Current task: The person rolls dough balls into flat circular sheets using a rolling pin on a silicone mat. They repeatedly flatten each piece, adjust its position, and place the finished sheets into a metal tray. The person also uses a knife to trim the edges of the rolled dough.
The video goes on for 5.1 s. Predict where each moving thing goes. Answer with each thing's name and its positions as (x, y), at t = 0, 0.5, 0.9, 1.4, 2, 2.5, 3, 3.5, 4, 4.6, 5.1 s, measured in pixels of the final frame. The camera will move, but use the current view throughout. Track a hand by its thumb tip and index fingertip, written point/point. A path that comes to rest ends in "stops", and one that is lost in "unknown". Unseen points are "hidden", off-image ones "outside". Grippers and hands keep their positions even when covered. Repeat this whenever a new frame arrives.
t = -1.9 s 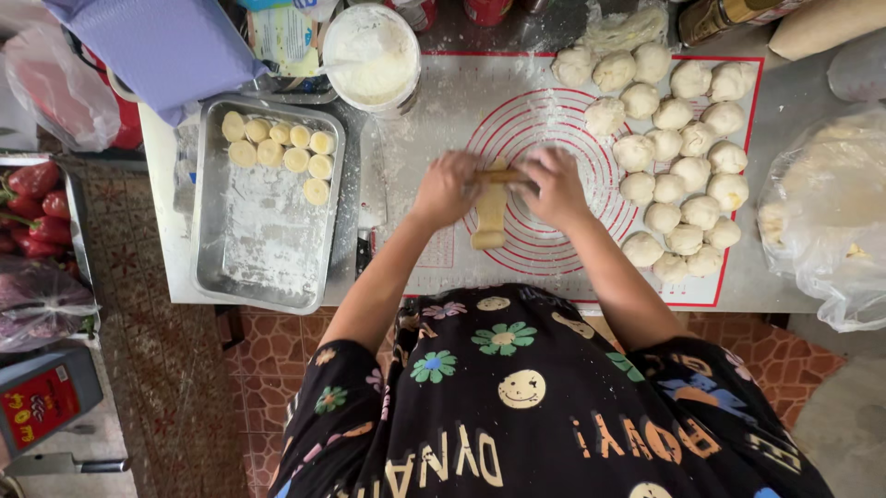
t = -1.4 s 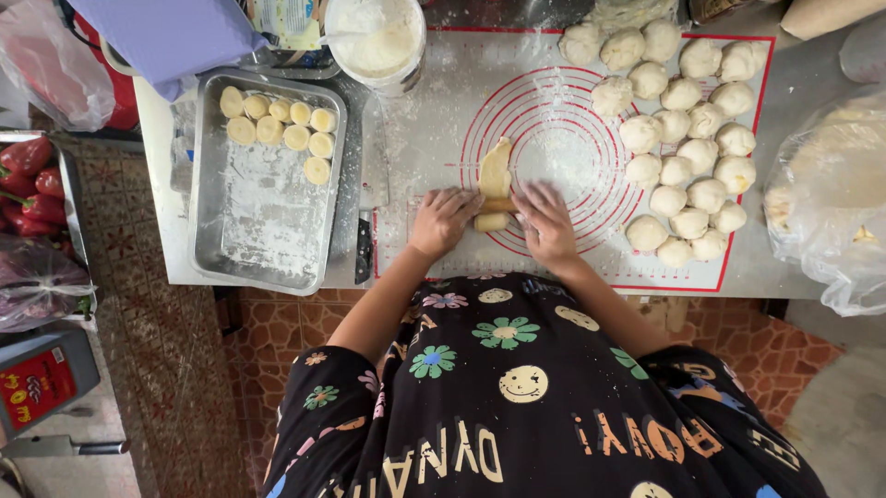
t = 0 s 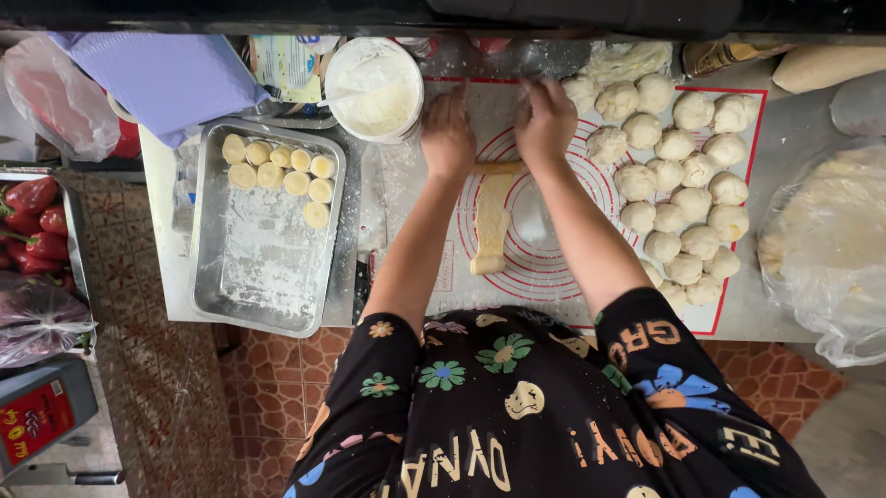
small wooden rolling pin: (498, 167) (504, 141) (502, 142) (485, 244) (470, 191) (467, 164) (473, 162) (470, 251) (469, 215) (470, 179) (462, 161)
left hand: (465, 117)/(462, 84) (497, 125)/(480, 81) (469, 146)/(480, 127) (449, 251)/(462, 228) (465, 153)/(443, 116) (479, 163)/(466, 125) (459, 163)/(463, 140) (453, 254)/(462, 242) (469, 199)/(459, 161) (470, 153)/(455, 117) (466, 174)/(460, 165)
right hand: (527, 100)/(522, 81) (514, 123)/(517, 94) (532, 151)/(524, 130) (516, 251)/(508, 231) (507, 140)/(517, 97) (490, 151)/(495, 112) (501, 160)/(504, 145) (505, 256)/(498, 245) (499, 177)/(512, 137) (495, 151)/(489, 124) (485, 161)/(483, 147)

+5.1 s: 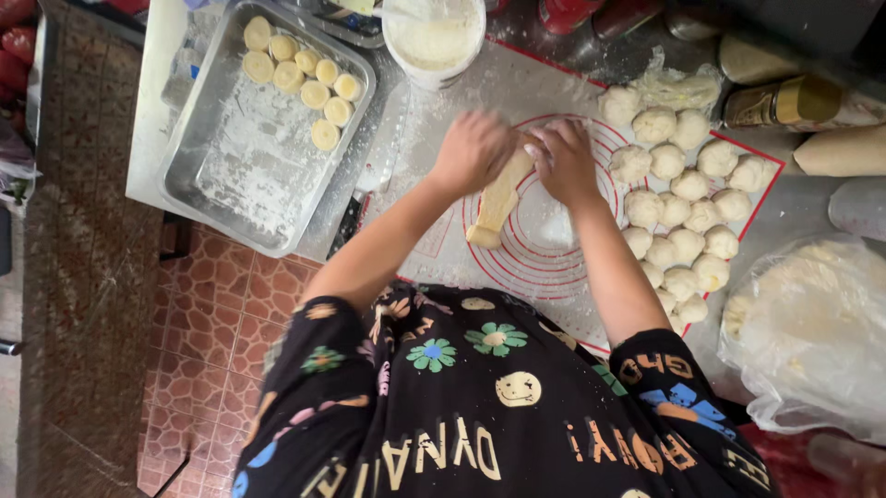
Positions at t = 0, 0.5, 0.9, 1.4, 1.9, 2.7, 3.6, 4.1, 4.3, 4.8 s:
small wooden rolling pin: (523, 137) (592, 142) (669, 208) (610, 238) (605, 234) (557, 249) stops
black-handled kitchen knife: (361, 192) (361, 192) (361, 192) (361, 192) (361, 192) (357, 188) (467, 247) (530, 255) (522, 249) (484, 261)
yellowish layered dough piece: (498, 198) (510, 181) (531, 159) (535, 155) (550, 130) (279, 251) (395, 213) (483, 216) stops
left hand: (510, 154)/(506, 143) (499, 248)/(509, 210) (540, 157)/(538, 103) (537, 122)/(542, 101) (550, 135)/(565, 93) (318, 240)/(311, 211) (409, 214)/(397, 175) (481, 224)/(487, 180) (477, 230)/(482, 199) (477, 219)/(479, 203)
right hand: (532, 146)/(534, 132) (596, 159)/(600, 150) (659, 222)/(663, 215) (609, 257)/(616, 245) (608, 249)/(619, 234) (342, 241)/(330, 207) (498, 277)/(511, 247) (529, 278)/(544, 274) (519, 285)/(532, 285) (496, 290)/(509, 283)

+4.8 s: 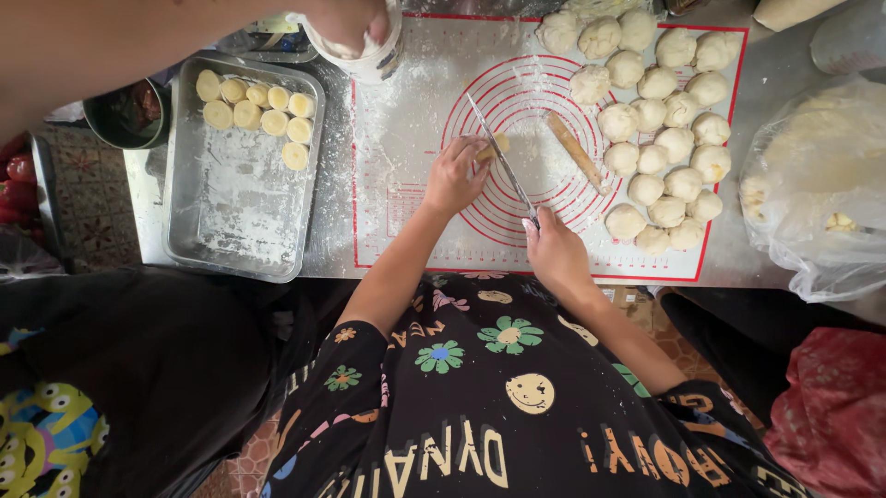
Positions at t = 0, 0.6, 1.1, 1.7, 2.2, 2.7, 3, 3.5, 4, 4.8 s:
black-handled kitchen knife: (504, 163) (501, 160) (500, 158) (520, 155) (555, 135) (577, 143) stops
yellowish layered dough piece: (490, 148) (490, 146) (486, 150) (483, 148) (481, 162) (427, 163) (289, 165) (269, 127) (294, 150) (294, 150)
yellowish layered dough piece: hidden hidden (501, 139) (501, 139) (501, 139) (504, 143) (506, 144) (424, 188) (323, 184) (229, 147)
left hand: (488, 161)/(485, 144) (485, 160)/(483, 144) (487, 161)/(483, 144) (483, 161)/(477, 135) (490, 175)/(460, 129) (438, 173)/(417, 144) (305, 169)/(274, 154) (302, 151)/(248, 105) (290, 160)/(247, 136) (265, 125)/(262, 130)
right hand: (527, 224)/(538, 215) (522, 220)/(536, 216) (520, 216)/(536, 212) (537, 200)/(550, 195) (571, 194)/(582, 165) (526, 138)/(513, 124) (518, 139)/(517, 118) (453, 184)/(453, 155) (388, 173)/(395, 120) (450, 188)/(447, 157)

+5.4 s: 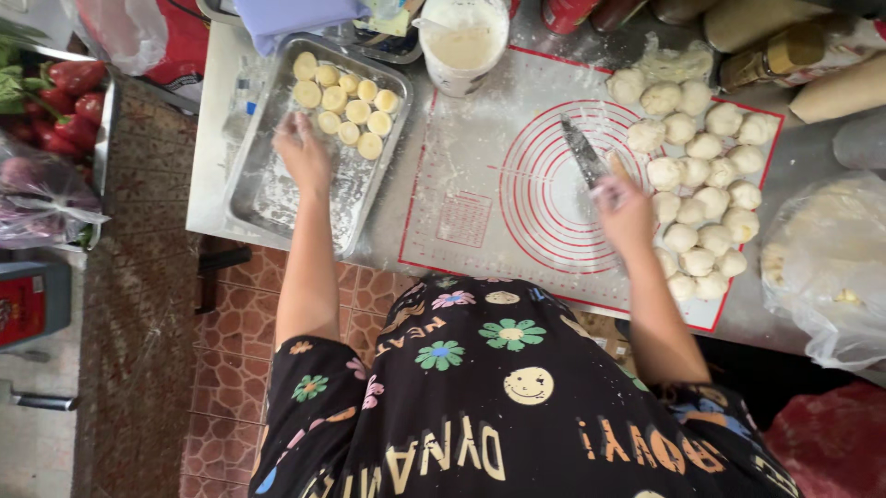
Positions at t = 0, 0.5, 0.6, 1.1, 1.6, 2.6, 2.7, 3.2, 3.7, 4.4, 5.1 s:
white dough ball: (645, 136) (649, 141) (650, 132) (672, 145) (539, 204) (514, 208) (517, 205) (520, 216) (553, 194) (533, 178) (515, 170)
left hand: (301, 114)/(295, 113) (365, 169)/(348, 151) (415, 182)/(407, 161) (543, 202)/(548, 181) (536, 173)/(553, 163) (492, 160)/(519, 135) (500, 164)/(526, 139) (502, 158)/(523, 143) (533, 171)/(553, 134) (526, 175)/(523, 143) (509, 159)/(503, 122)
right hand: (603, 190)/(602, 183) (654, 149)/(646, 123) (652, 143)/(652, 122) (675, 154)/(673, 135) (548, 159)/(555, 156) (526, 215)/(502, 185) (521, 211)/(495, 191) (538, 225)/(509, 205) (578, 173)/(560, 122) (534, 127)/(508, 104) (521, 125)/(495, 133)

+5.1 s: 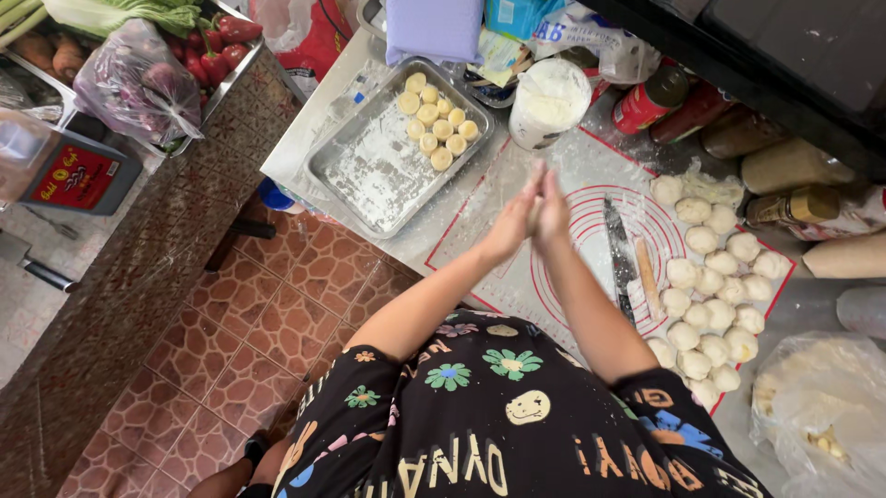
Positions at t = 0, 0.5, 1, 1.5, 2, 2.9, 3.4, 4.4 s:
small wooden rolling pin: (647, 277) (647, 277) (647, 277) (647, 277) (647, 277) (647, 277) (656, 266) (607, 236)
black-handled kitchen knife: (620, 266) (620, 266) (620, 266) (632, 259) (637, 250) (504, 234) (551, 203) (551, 203)
white dough ball: (536, 210) (546, 223) (563, 252) (564, 243) (538, 239) (530, 200) (584, 239) (597, 247)
left hand: (535, 194)/(541, 162) (543, 195)/(556, 187) (570, 225)/(575, 240) (589, 220)/(577, 235) (565, 237)/(551, 237) (534, 198)/(530, 186) (588, 249)/(578, 224) (569, 233)/(576, 229)
right hand: (553, 177)/(529, 179) (566, 199)/(541, 193) (649, 244)/(635, 230) (612, 304)/(632, 298) (608, 307)/(632, 284) (474, 262)/(476, 250) (641, 294)/(654, 283) (595, 266)/(595, 245)

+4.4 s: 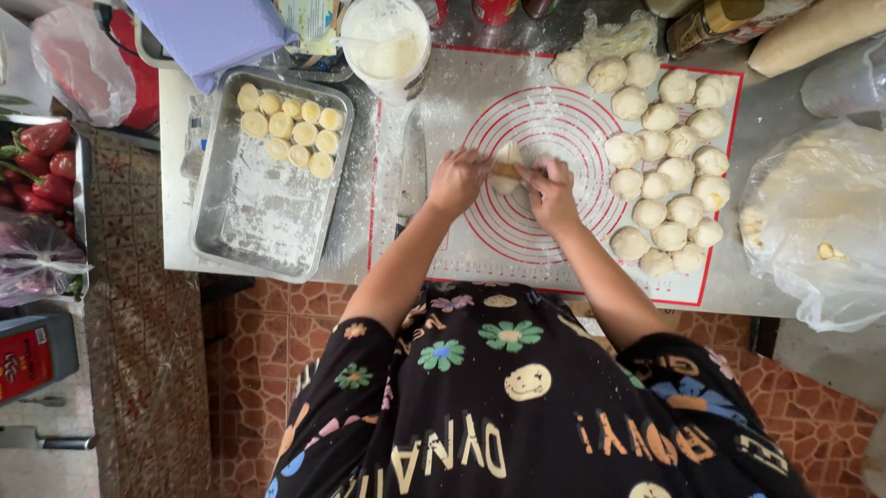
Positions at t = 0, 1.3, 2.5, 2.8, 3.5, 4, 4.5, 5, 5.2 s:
small wooden rolling pin: (507, 170) (519, 161) (524, 180) (522, 190) (547, 233) (596, 245) (600, 230) (591, 187) (631, 180)
white dough ball: (507, 170) (507, 170) (507, 170) (507, 170) (520, 184) (521, 187) (516, 168) (520, 182) (535, 167)
left hand: (487, 170)/(492, 161) (491, 164)/(501, 157) (488, 181)/(498, 176) (487, 187)/(496, 185) (511, 163)/(504, 149) (520, 176)/(519, 147) (519, 150)/(531, 129) (514, 183)/(528, 165) (527, 170)/(541, 159)
right hand: (528, 189)/(516, 169) (539, 179)/(525, 160) (536, 192)/(527, 179) (538, 201)/(526, 186) (551, 236)/(548, 220) (583, 257)/(585, 238) (585, 245)/(587, 226) (583, 217)/(583, 196) (611, 213)/(616, 193)

